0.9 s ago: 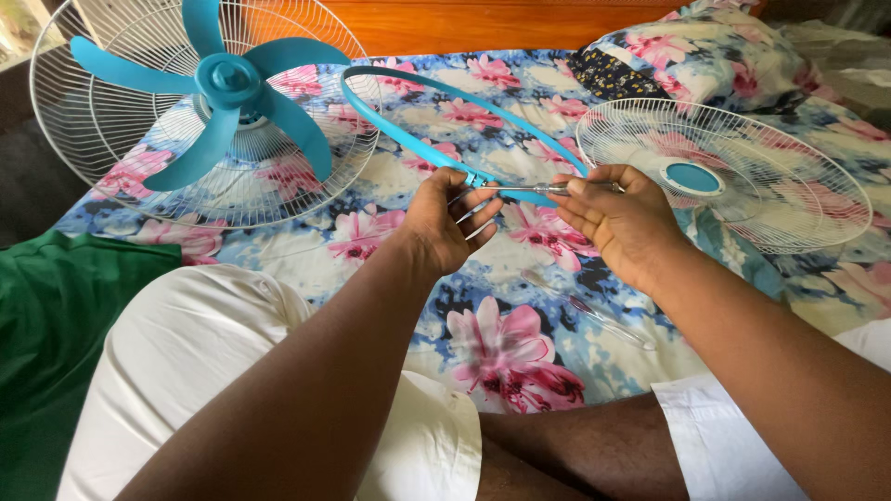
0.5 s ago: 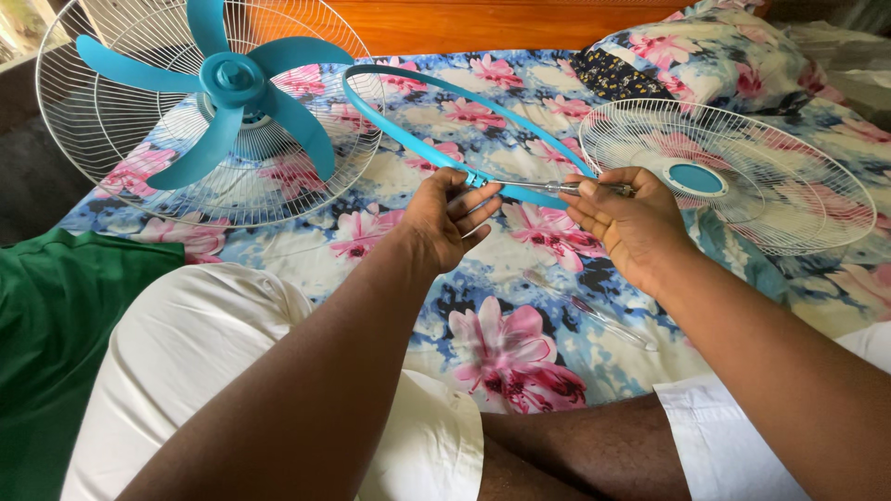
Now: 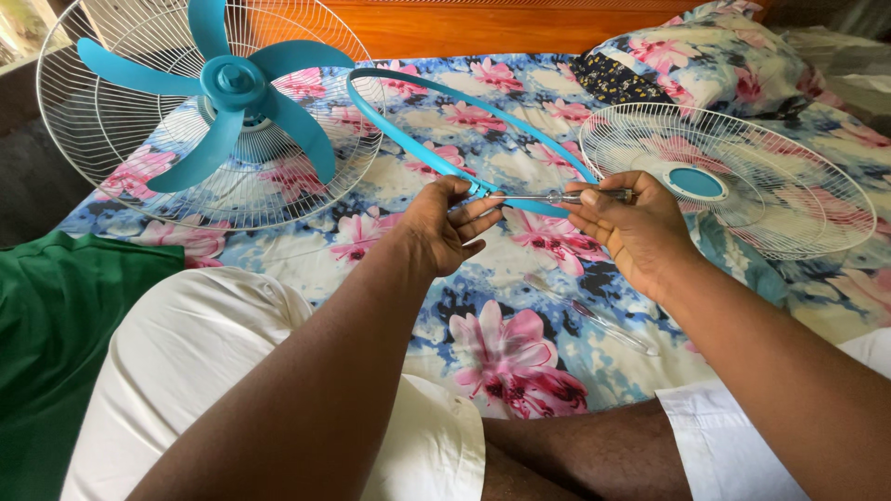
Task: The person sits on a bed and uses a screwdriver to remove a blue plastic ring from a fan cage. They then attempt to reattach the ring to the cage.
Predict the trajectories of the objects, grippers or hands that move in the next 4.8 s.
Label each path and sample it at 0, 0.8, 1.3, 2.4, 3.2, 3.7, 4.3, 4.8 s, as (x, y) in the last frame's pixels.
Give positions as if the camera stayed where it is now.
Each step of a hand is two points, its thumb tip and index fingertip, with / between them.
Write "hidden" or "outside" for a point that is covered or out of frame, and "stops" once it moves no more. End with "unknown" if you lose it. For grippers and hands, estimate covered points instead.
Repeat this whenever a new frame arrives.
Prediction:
screwdriver: (565, 196) (554, 218) (553, 222) (558, 230) (562, 234) stops
right hand: (589, 197)/(607, 182) (564, 233)/(566, 220) (556, 233)/(563, 225) (561, 235)/(570, 237) (560, 227)/(568, 249) (568, 214)/(574, 244) (561, 219)/(564, 247) (559, 235)/(567, 246)

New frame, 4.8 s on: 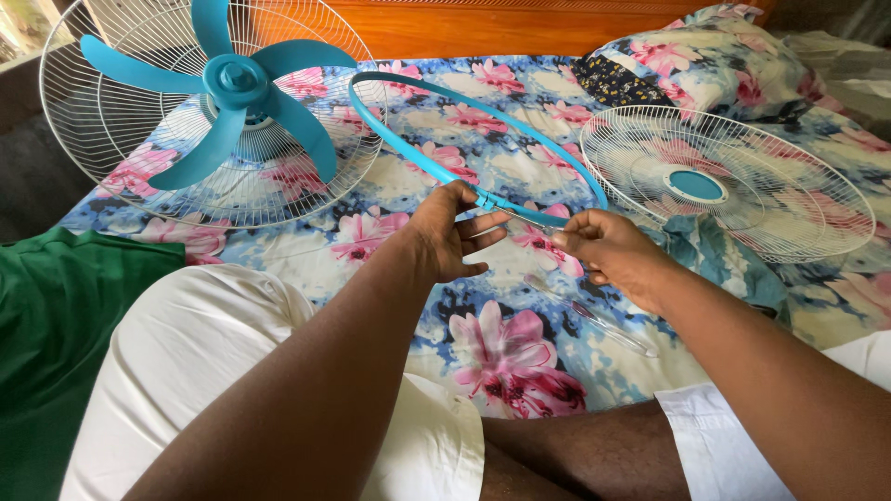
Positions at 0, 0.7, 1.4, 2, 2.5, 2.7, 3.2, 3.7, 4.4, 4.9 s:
screwdriver: (564, 238) (561, 245) (563, 242) (560, 228) (559, 230) (561, 230) (562, 239) (560, 240) (551, 238) (579, 203)
left hand: (476, 196)/(481, 200) (477, 202)/(484, 203) (472, 201)/(480, 204) (471, 198)/(478, 199) (471, 197)/(478, 199) (471, 197)/(477, 199) (470, 196)/(478, 198) (474, 196)/(484, 202) (469, 176)/(494, 202) (512, 176)/(526, 213)
right hand: (559, 236)/(567, 247) (554, 224)/(564, 258) (557, 228)/(557, 253) (554, 245)/(558, 229) (559, 225)/(561, 246) (561, 239)/(564, 239) (561, 217)/(558, 246) (547, 245)/(554, 249) (545, 252)/(549, 238) (557, 219)/(553, 213)

